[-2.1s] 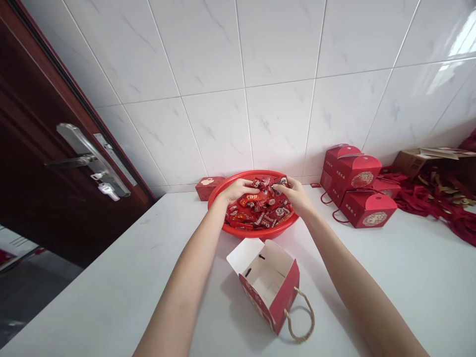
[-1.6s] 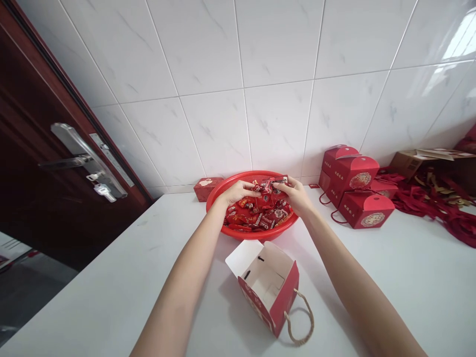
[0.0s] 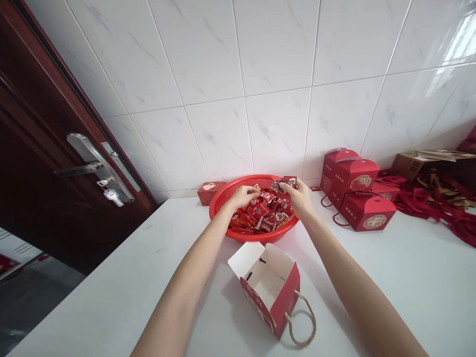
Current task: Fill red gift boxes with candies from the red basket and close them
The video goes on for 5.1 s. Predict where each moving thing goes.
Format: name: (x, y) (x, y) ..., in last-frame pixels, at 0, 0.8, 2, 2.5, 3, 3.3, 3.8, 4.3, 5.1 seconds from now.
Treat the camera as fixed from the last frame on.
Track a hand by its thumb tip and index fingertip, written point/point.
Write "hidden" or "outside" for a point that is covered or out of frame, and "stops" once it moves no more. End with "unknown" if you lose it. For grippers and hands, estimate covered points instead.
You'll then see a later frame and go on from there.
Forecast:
red gift box with twine handles: (270, 290) (270, 290) hidden (271, 292) (271, 294) (268, 293) (279, 295) (279, 291) (290, 291)
handful of red wrapped candies: (289, 182) (287, 183) (275, 237) (270, 241) (267, 305) (267, 305) hidden hidden hidden
left hand: (264, 195)/(263, 196) (270, 215)/(271, 212) unknown
right hand: (279, 183)/(282, 183) (278, 184)/(281, 184) (262, 260)/(273, 251) (249, 261)/(268, 250) (261, 271)/(258, 273) (278, 278)/(279, 283) (280, 280)/(276, 248) (291, 273)/(303, 290) (311, 255)/(311, 251)

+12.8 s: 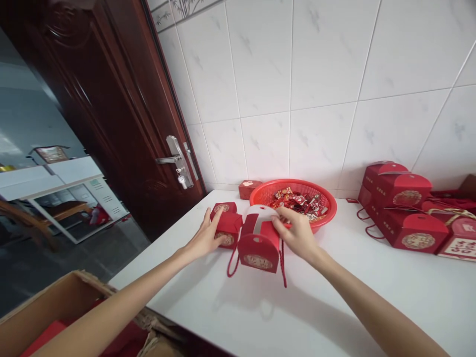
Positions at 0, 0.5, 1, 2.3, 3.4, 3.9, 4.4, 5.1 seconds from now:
red gift box with red cord handles: (260, 244) (272, 251) (279, 267) (297, 265) (297, 270) stops
left hand: (228, 234)/(222, 208) (264, 238)/(278, 226) (260, 256)/(269, 234) (281, 245)/(275, 252) (288, 227)/(288, 210) (285, 231)/(288, 221) unknown
right hand: (273, 218)/(276, 228) (278, 223)/(289, 233) (282, 252)/(279, 235) (315, 269)/(311, 269) (325, 272)/(329, 281) (330, 252)/(337, 265) (320, 212)/(322, 219) (302, 197)/(305, 208)

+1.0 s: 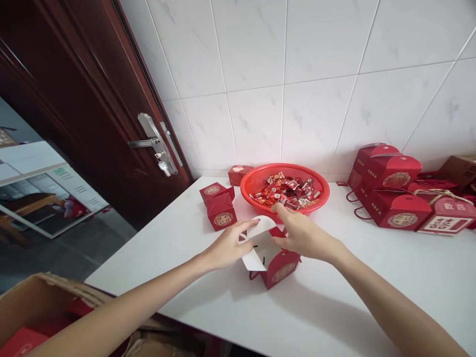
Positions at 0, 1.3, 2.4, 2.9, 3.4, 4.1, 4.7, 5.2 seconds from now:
red gift box with red cord handles: (272, 254) (290, 251) (291, 257) stops
bunch of red and white candy packets: hidden hidden hidden hidden hidden hidden (289, 192) (293, 181)
left hand: (253, 243)/(261, 220) (275, 231)/(268, 238) (280, 212)/(280, 195) (277, 216)/(281, 206) unknown
right hand: (276, 238)/(272, 222) (308, 254)/(303, 252) (316, 254)/(320, 262) (322, 235)/(329, 247) (315, 196)/(316, 203) (296, 182)/(298, 193) (293, 182)/(296, 183) (295, 180)/(302, 183)

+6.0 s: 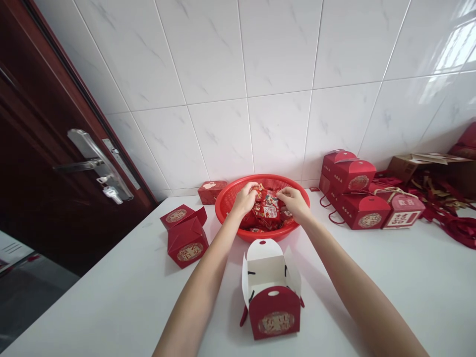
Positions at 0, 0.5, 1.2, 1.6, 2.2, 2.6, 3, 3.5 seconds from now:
bunch of red and white candy packets: (269, 206) (275, 189) (291, 185) stops
left hand: (256, 191)/(260, 188) (276, 193)/(273, 197) (273, 232)/(278, 215) (269, 231)/(276, 216) unknown
right hand: (273, 195)/(277, 198) (281, 181)/(285, 187) (293, 181)/(296, 184) stops

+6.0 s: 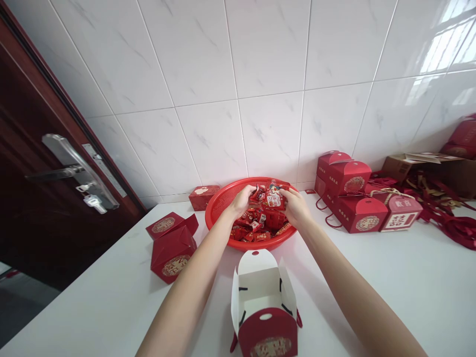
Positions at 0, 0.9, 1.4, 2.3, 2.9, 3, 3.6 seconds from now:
left hand: (259, 184)/(265, 188) (269, 191)/(264, 185) (267, 191)/(262, 183) (267, 192)/(264, 192) (267, 190)/(262, 191) (266, 190)/(260, 191) (260, 214)/(256, 216)
right hand: (277, 190)/(278, 189) (274, 190)/(278, 187) (270, 191)/(273, 188) (268, 193)/(272, 189) (271, 192)/(275, 187) stops

